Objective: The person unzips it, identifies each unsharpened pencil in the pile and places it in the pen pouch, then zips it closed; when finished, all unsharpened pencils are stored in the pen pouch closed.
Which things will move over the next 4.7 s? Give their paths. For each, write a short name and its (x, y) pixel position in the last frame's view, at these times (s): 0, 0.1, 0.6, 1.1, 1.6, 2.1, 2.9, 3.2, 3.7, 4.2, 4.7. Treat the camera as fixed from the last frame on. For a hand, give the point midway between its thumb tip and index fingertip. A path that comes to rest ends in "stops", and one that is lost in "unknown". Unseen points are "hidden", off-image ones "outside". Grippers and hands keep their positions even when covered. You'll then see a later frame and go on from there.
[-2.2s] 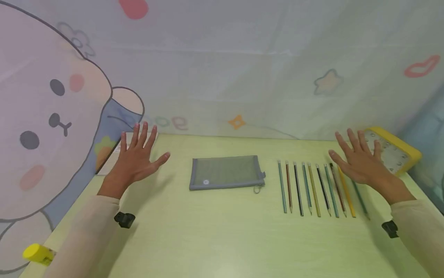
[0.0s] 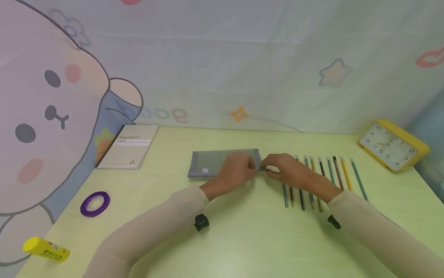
gray mesh pen pouch: (223, 163) (223, 161) (233, 159) (237, 160) (241, 152) (239, 154) (230, 175) (232, 176) (228, 172) stops
left hand: (251, 170) (252, 166) (240, 162) (214, 158) (191, 150) (218, 153) (232, 166) (233, 166) (231, 163) stops
right hand: (259, 170) (260, 166) (267, 162) (271, 160) (274, 151) (271, 151) (265, 158) (292, 143) (337, 165) (333, 175) (335, 174)

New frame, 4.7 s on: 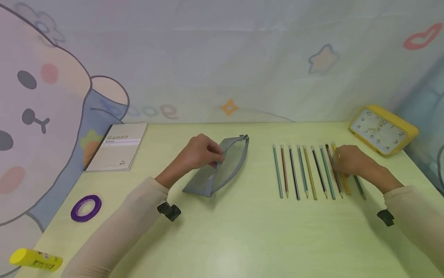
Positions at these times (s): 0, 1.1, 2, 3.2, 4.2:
yellow unsharpened pencil: (341, 169) (239, 167) hidden hidden hidden
teal unsharpened pencil: (327, 172) (327, 172) (327, 172) (327, 173) (326, 158)
right hand: (327, 163) (236, 153) (241, 154) (317, 165) (315, 149)

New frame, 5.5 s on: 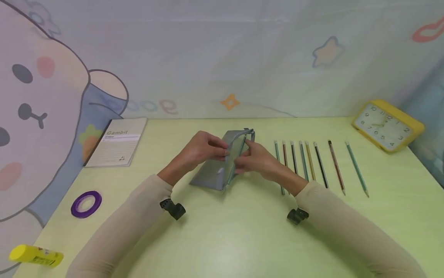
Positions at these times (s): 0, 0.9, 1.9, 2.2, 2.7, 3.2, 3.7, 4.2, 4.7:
gold unsharpened pencil: (312, 167) (312, 167) (312, 167) (312, 167) (310, 157) (297, 137) (253, 163) (236, 158) hidden

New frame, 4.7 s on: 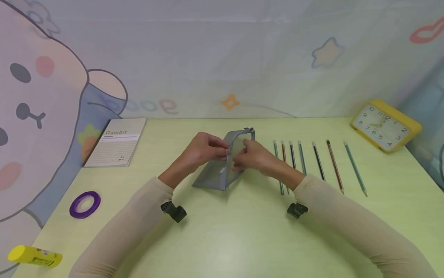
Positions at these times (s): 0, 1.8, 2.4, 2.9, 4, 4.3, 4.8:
dark blue unsharpened pencil: (294, 165) (294, 166) (293, 152) (274, 152) (235, 158) hidden hidden
right hand: (237, 148) (285, 167) (284, 142) (268, 140) (235, 149) (235, 150) (244, 143)

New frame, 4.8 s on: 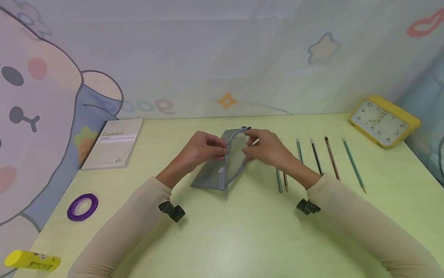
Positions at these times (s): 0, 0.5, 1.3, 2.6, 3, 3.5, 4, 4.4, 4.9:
gray mesh pen pouch: (223, 159) (223, 159) (222, 159) (221, 157) (222, 157) (221, 155) (221, 148) (221, 146) (224, 143)
teal unsharpened pencil: (277, 169) (277, 169) (272, 161) (236, 161) (230, 155) hidden hidden hidden hidden
left hand: (226, 149) (224, 149) (223, 150) (222, 147) (223, 147) (222, 145) (221, 137) (222, 135) (209, 164)
right hand: (242, 141) (267, 150) (265, 159) (234, 150) (226, 148) (230, 145) (220, 178) (227, 173) (228, 164)

